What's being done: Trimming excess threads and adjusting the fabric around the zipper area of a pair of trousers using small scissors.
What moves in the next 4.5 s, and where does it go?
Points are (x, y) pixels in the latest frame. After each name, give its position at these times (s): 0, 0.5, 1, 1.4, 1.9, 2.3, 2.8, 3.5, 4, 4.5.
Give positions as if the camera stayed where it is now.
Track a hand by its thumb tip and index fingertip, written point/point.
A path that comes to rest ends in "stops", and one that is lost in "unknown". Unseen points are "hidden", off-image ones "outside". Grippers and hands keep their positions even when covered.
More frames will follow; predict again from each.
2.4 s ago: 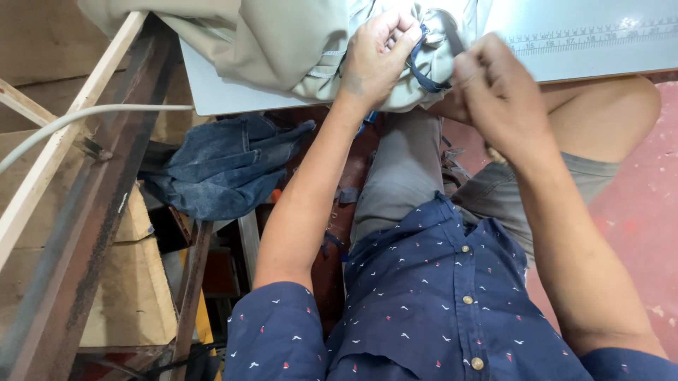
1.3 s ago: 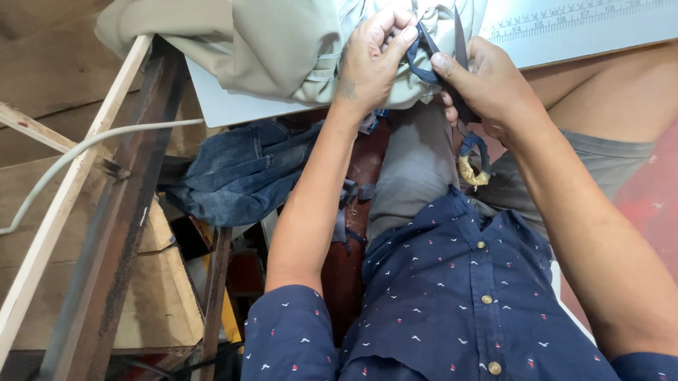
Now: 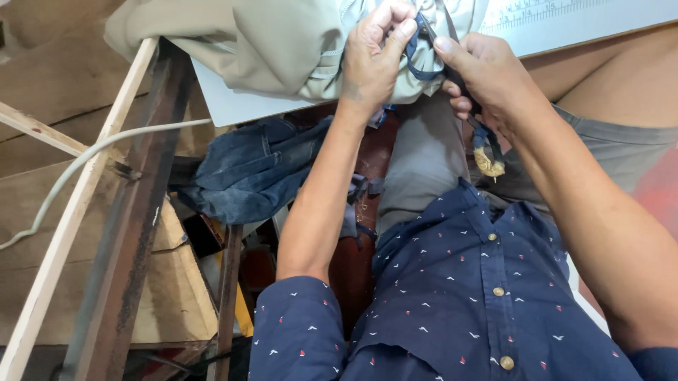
beige trousers: (307, 44) (301, 49) (298, 51) (295, 53) (291, 42) (291, 38) (288, 55) (297, 43) (295, 48) (295, 48)
large scissors with wrapped handles: (464, 85) (652, 4) outside stops
dark blue zipper strip: (410, 58) (412, 53) (411, 54) (437, 28) (434, 20) (426, 18) (416, 17) (439, 49) (429, 50) (426, 51)
left hand: (411, 21)/(414, 30) (410, 16)/(405, 37) (411, 16)/(408, 38) outside outside/(394, 13) outside/(387, 6) outside (441, 13)/(410, 5) (390, 9)/(380, 28) (394, 5)/(385, 22)
right hand: (435, 40)/(452, 65) outside unknown

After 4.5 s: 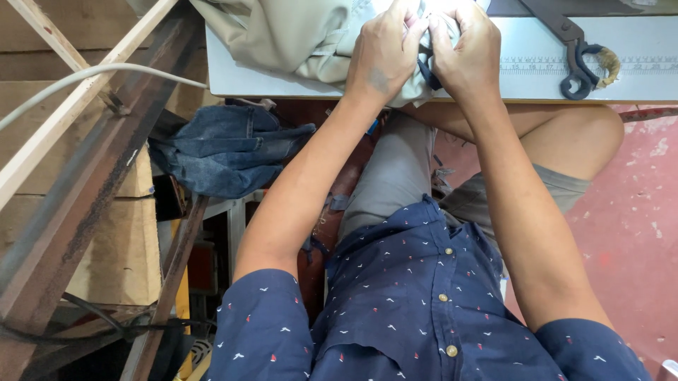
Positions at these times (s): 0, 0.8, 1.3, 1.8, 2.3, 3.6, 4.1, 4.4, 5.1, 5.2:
large scissors with wrapped handles: (571, 34) (571, 34) (555, 20) (454, 97) (448, 103) (449, 105) (448, 101) (449, 102) (588, 41) (595, 33)
dark blue zipper strip: (426, 70) (436, 58) (434, 62) (432, 69) (431, 70) (422, 73) (425, 72) (423, 75) (427, 71) (427, 68)
left hand: (411, 24)/(401, 36) (423, 30)/(410, 51) (420, 29)/(399, 47) (424, 33)/(404, 53) (427, 32)/(419, 50) stops
right hand: (437, 26)/(454, 40) (456, 17)/(460, 19) (538, 24)/(549, 11) (453, 76)/(461, 84) (447, 81)/(452, 94) (445, 77)/(450, 97) (446, 78)/(451, 96) (444, 76)/(451, 96) (563, 29)/(569, 20) (563, 20)/outside

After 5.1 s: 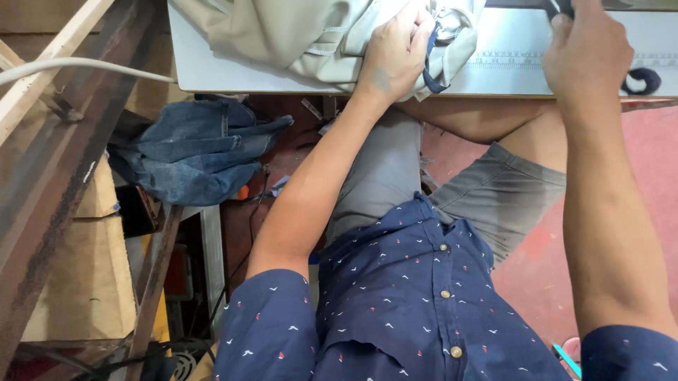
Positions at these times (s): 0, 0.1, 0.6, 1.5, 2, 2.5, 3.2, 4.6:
beige trousers: (316, 35) (314, 33) (312, 29) (323, 23) (314, 25) (306, 27) (314, 30) (313, 29)
large scissors with wrapped handles: (588, 37) (595, 29) (588, 20) stops
dark blue zipper strip: (427, 66) (427, 63) (437, 48) (455, 95) (443, 118) hidden hidden hidden
left hand: (423, 24)/(418, 41) (425, 22)/(417, 41) (431, 31)/(414, 45) (513, 5)/(495, 9) unknown
right hand: (563, 23)/(568, 14) (561, 13)/outside (428, 55)/(459, 41) (479, 57)/(484, 78) (469, 119)/(466, 133) (477, 22)/(477, 36) (474, 30)/(476, 48) (478, 31)/(475, 50)

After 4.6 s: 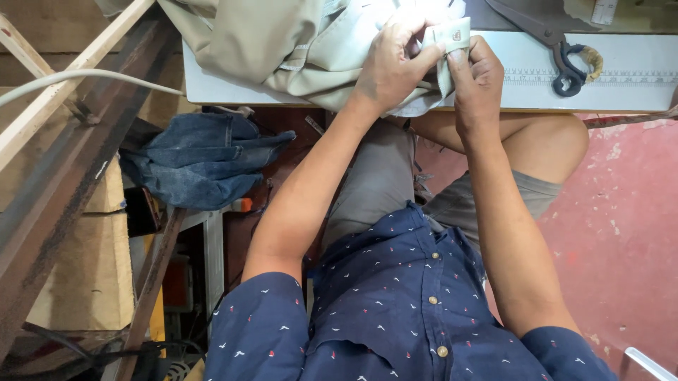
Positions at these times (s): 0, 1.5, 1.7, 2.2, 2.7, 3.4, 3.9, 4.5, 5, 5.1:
left hand: (438, 49)/(413, 59) (439, 39)/(402, 60) (445, 45)/(432, 69) (440, 41)/(415, 69) (442, 49)/(435, 54) (426, 44)/(395, 64) (433, 47)/(404, 71) (436, 51)/(417, 76) (429, 46)/(400, 70) (428, 47)/(400, 70)
right hand: (455, 49)/(453, 66) (461, 65)/(455, 61) (450, 59)/(452, 64) (450, 67)/(455, 62) (454, 72)/(456, 77) (499, 50)/(505, 45) (464, 63)/(465, 71) (450, 69)/(454, 76) (474, 71)/(470, 71) (456, 77)/(460, 80)

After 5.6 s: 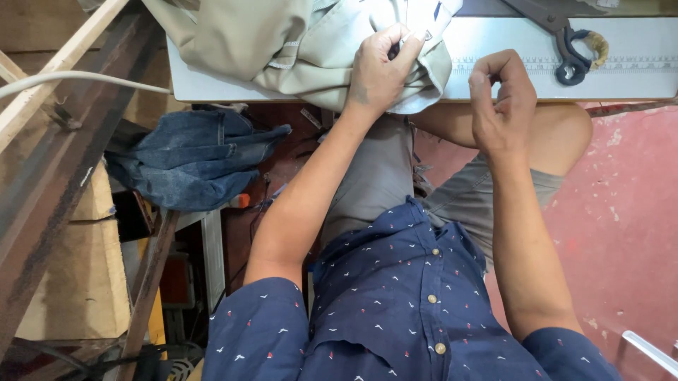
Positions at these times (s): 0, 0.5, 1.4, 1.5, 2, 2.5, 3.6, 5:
large scissors with wrapped handles: (557, 25) (557, 25) (557, 25) (557, 25) (557, 25) (557, 25) (496, 97) (552, 40)
left hand: (420, 37)/(388, 64) (425, 39)/(394, 64) (428, 52)/(403, 61) (426, 54)/(407, 65) (434, 44)/(405, 61) (429, 57)/(429, 70) (421, 54)/(424, 67) (420, 64)/(432, 39)
right hand: (481, 74)/(477, 83) (451, 58)/(454, 64) (445, 69)/(439, 72) (446, 74)/(440, 74) (468, 65)/(466, 58) (450, 75)/(450, 76) (459, 92)/(478, 96) (505, 18)/(511, 8)

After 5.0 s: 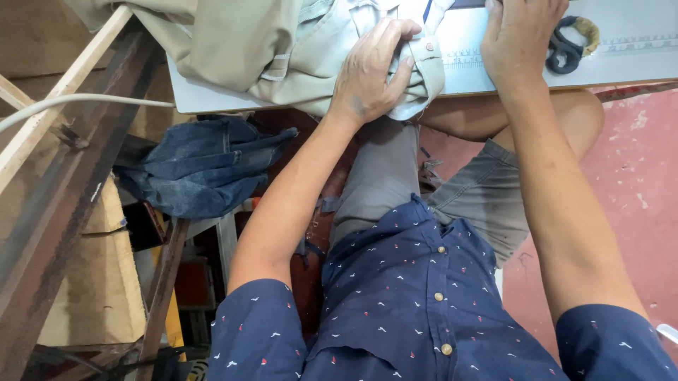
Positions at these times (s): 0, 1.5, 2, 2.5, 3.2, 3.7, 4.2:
beige trousers: (286, 51) (288, 52) (287, 55) (292, 54) (302, 54) (295, 48) (296, 46)
left hand: (407, 59)/(418, 33) (420, 47)/(423, 43) (434, 55)/(427, 61) (436, 71)/(421, 72) (434, 72)/(430, 65) (413, 58)/(395, 63) (393, 66)/(382, 97)
right hand: (497, 3)/outside (454, 57)/(453, 68) (454, 62)/(446, 71) (469, 53)/(462, 57) (486, 47)/(482, 41) (434, 37)/(443, 61) (447, 35)/(437, 37)

